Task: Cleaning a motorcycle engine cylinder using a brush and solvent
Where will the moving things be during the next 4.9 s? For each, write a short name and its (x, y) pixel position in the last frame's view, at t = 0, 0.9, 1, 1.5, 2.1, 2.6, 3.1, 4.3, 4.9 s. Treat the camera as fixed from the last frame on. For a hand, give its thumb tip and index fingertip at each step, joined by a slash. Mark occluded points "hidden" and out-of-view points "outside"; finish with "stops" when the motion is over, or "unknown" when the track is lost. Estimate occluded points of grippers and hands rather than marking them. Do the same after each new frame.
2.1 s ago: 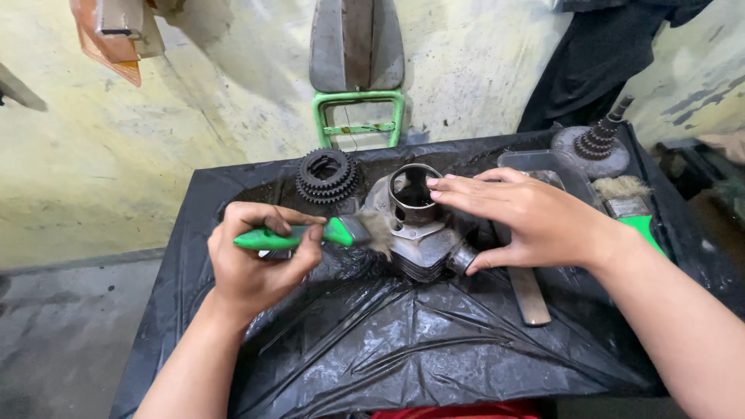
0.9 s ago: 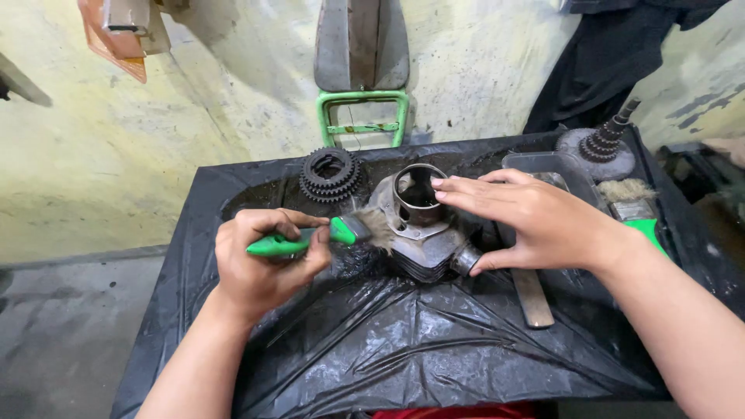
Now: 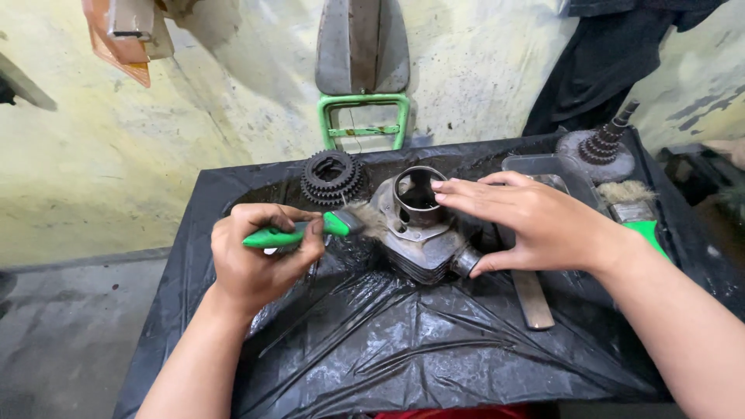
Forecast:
green-handled paintbrush: (312, 228) (327, 236) (320, 232) (325, 237) (344, 263) (349, 267) (352, 267) (335, 250) (344, 256)
left hand: (320, 224)/(283, 220) (335, 239)/(304, 235) (330, 238)/(303, 236) (332, 235)/(295, 231) (352, 268)/(311, 258) (360, 274)/(315, 268) (363, 273)/(322, 268) (348, 255)/(307, 256) (356, 262)/(316, 257)

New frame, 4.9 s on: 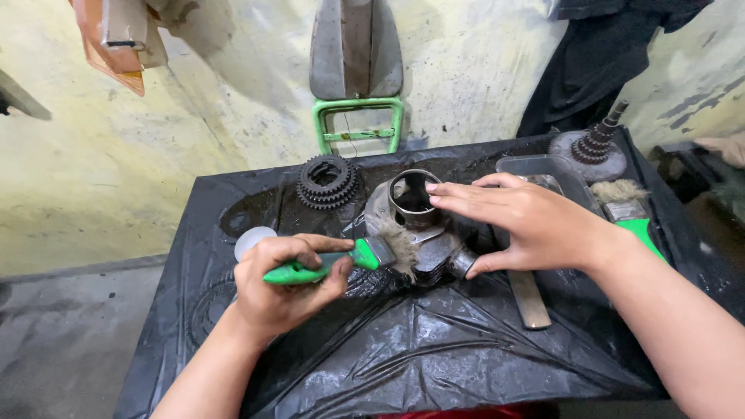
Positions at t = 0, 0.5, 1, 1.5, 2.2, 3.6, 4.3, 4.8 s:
green-handled paintbrush: (340, 261) (339, 254) (334, 252) (327, 246) (343, 265) (348, 267) (325, 243) (324, 244)
left hand: (352, 266)/(313, 262) (348, 256)/(309, 251) (343, 252)/(306, 249) (337, 248)/(300, 241) (352, 272)/(313, 263) (359, 277)/(319, 273) (332, 245)/(297, 238) (333, 243)/(295, 236)

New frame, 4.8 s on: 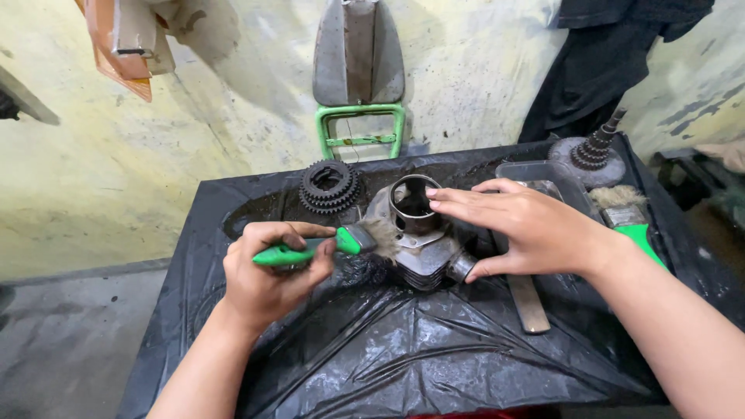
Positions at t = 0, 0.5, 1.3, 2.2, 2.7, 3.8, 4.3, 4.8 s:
green-handled paintbrush: (326, 247) (324, 245) (334, 253) (356, 281) (363, 268) (315, 241) (318, 251) (336, 266)
left hand: (334, 246)/(298, 239) (331, 244)/(296, 240) (343, 251)/(303, 245) (368, 287)/(329, 290) (365, 273)/(328, 259) (320, 235)/(280, 231) (327, 245)/(298, 243) (350, 265)/(324, 265)

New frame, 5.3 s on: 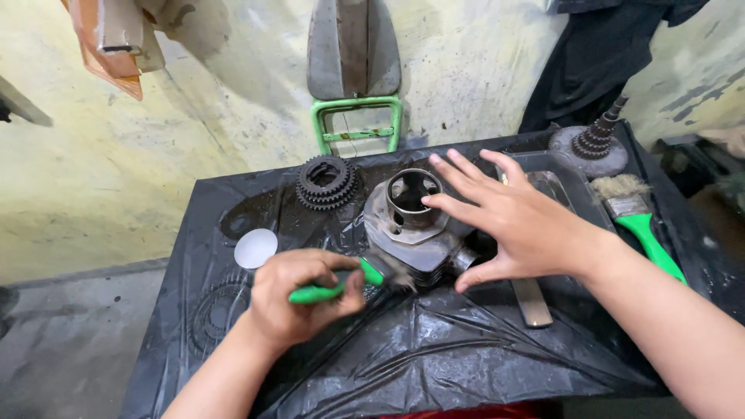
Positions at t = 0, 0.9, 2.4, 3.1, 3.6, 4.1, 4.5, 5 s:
green-handled paintbrush: (349, 280) (342, 269) (334, 260) (354, 279) (342, 276) (327, 251) (314, 245) (307, 241)
left hand: (366, 279)/(328, 287) (347, 275)/(307, 268) (344, 266)/(299, 256) (361, 289)/(317, 286) (355, 280)/(306, 285) (336, 254)/(291, 251) (319, 242)/(273, 239) (313, 235)/(268, 234)
right hand: (459, 297)/(427, 200) (492, 207)/(438, 183) (459, 253)/(434, 219) (436, 265)/(424, 221) (481, 242)/(455, 179) (486, 236)/(442, 195) (456, 283)/(434, 211) (457, 295)/(431, 210)

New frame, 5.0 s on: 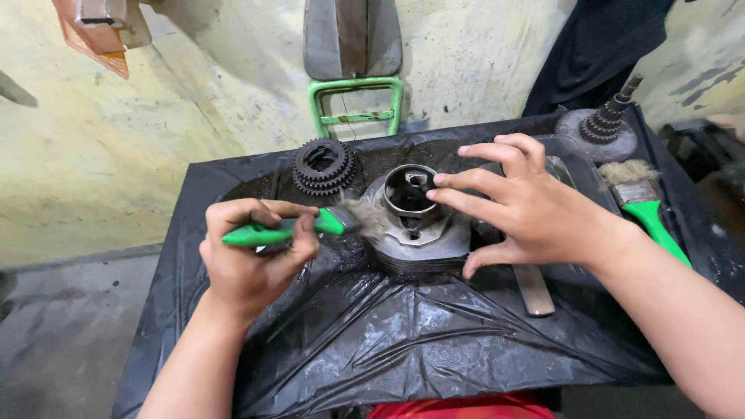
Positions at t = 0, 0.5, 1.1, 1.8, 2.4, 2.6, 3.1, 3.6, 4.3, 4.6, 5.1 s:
green-handled paintbrush: (305, 227) (302, 231) (339, 238) (322, 235) (342, 243) (315, 216) (316, 229) (330, 214) (333, 271) (341, 275) (353, 274)
finned metal engine cylinder: (417, 222) (417, 221) (427, 213) (426, 215) (430, 224) stops
left hand: (311, 221)/(264, 220) (309, 225)/(260, 227) (340, 235)/(295, 226) (324, 233)/(280, 226) (347, 246)/(301, 234) (318, 211)/(272, 206) (324, 224)/(280, 222) (340, 229)/(308, 215) (344, 276)/(303, 273) (350, 286)/(304, 279) (364, 287)/(320, 281)
right hand: (460, 283)/(435, 196) (458, 260)/(433, 199) (491, 197)/(447, 176) (442, 259)/(437, 200) (482, 241)/(456, 200) (476, 244)/(458, 197) (483, 212)/(458, 197) (477, 212)/(456, 196) (484, 212)/(458, 195) (488, 212)/(457, 201) (462, 261)/(445, 210)

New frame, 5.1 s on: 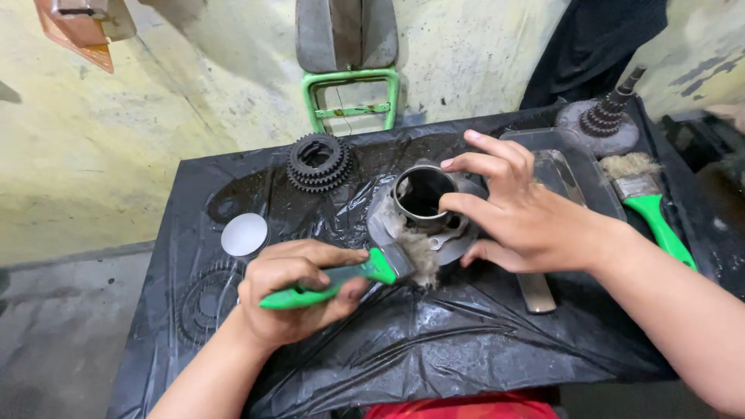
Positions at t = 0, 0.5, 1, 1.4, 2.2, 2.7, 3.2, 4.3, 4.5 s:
green-handled paintbrush: (349, 276) (321, 254) (323, 258) (326, 252) (328, 234) (311, 246) (341, 259) (325, 240) (371, 269)
finned metal engine cylinder: (426, 220) (408, 214) (411, 212) (412, 211) (420, 202) stops
left hand: (361, 289)/(315, 284) (339, 265)/(298, 269) (338, 266)/(292, 268) (338, 266)/(297, 262) (337, 238)/(300, 232) (324, 245)/(286, 253) (358, 265)/(323, 260) (340, 248)/(327, 232) (376, 285)/(357, 269)
right hand: (461, 260)/(443, 208) (405, 264)/(414, 199) (464, 243)/(435, 178) (467, 233)/(437, 179) (466, 242)/(443, 179) (464, 239)/(440, 179) (457, 255)/(440, 179) stops

